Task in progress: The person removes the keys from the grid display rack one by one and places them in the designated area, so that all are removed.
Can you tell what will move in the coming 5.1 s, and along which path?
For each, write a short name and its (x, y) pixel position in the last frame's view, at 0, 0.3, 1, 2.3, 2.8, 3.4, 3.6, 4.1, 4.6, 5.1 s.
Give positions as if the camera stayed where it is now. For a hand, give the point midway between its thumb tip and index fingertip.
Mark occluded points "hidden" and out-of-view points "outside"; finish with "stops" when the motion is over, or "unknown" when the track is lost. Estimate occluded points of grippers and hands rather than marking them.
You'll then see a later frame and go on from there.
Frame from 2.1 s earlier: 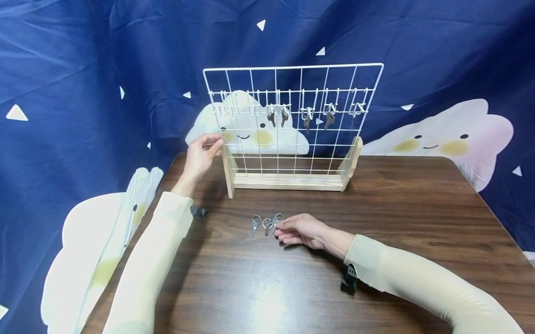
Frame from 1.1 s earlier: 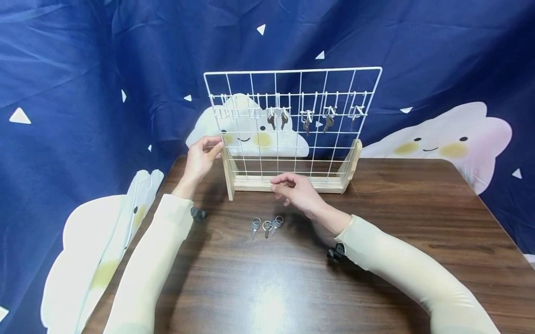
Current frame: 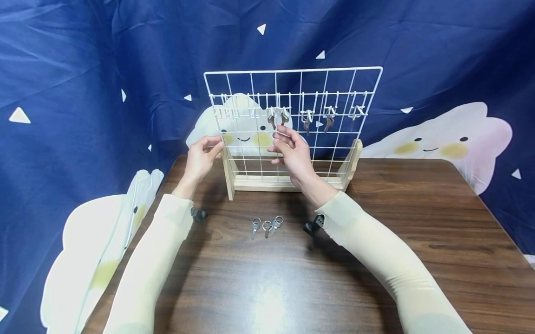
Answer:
silver key with ring: (272, 121) (272, 121) (270, 121) (265, 125) (267, 142) (281, 176) (286, 186) (290, 209) (291, 223) (289, 226)
right hand: (282, 134) (281, 133) (277, 126) (276, 121) (276, 136) (290, 174) (295, 184) (300, 207) (300, 222) (298, 224)

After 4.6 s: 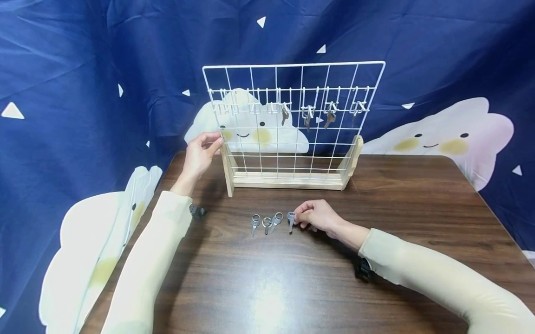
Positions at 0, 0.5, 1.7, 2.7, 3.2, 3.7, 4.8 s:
right hand: (300, 218) (298, 221) (300, 220) (299, 178) (294, 158) (292, 134) (290, 117)

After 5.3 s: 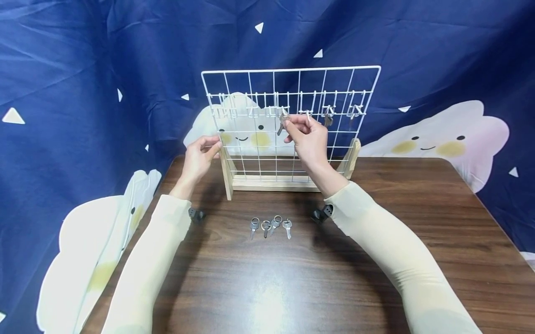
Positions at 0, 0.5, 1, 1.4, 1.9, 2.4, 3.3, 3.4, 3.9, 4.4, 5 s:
silver key with ring: (282, 124) (283, 127) (284, 130) (283, 133) (289, 159) (296, 181) (297, 220) (297, 222) (298, 229) stops
right hand: (290, 121) (292, 124) (292, 127) (293, 131) (297, 155) (305, 177) (306, 216) (305, 218) (305, 223) stops

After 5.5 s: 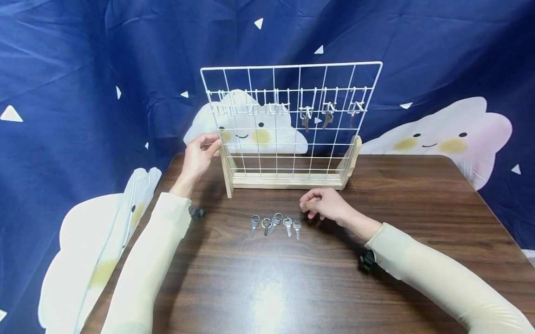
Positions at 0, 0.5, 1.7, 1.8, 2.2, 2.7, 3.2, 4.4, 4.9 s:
silver key with ring: (305, 122) (305, 122) (305, 122) (305, 122) (305, 122) (305, 126) (304, 126) (304, 146) (307, 172)
right hand: (307, 205) (307, 177) (314, 129) (315, 127) (313, 125) (312, 123) (314, 122) (314, 143) (316, 167)

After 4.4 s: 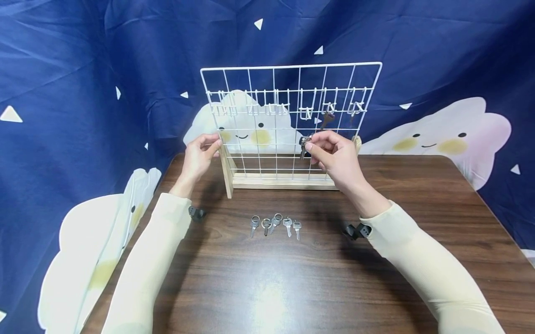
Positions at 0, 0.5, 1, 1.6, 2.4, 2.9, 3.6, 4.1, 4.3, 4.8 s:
silver key with ring: (303, 147) (307, 172) (309, 197) (307, 215) (307, 225) stops
right hand: (314, 144) (316, 167) (317, 194) (316, 211) (316, 222) (316, 222) (317, 224) (321, 205) (322, 194) (328, 164)

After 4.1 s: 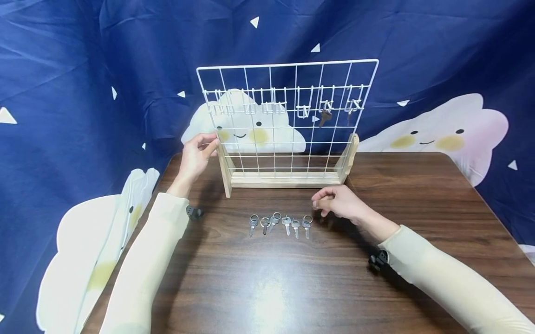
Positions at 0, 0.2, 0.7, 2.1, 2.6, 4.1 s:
silver key with ring: (325, 117) (325, 117) (325, 117) (324, 119) (323, 123) (322, 179)
right hand: (319, 203) (321, 192) (326, 162) (332, 118) (335, 119) (331, 173)

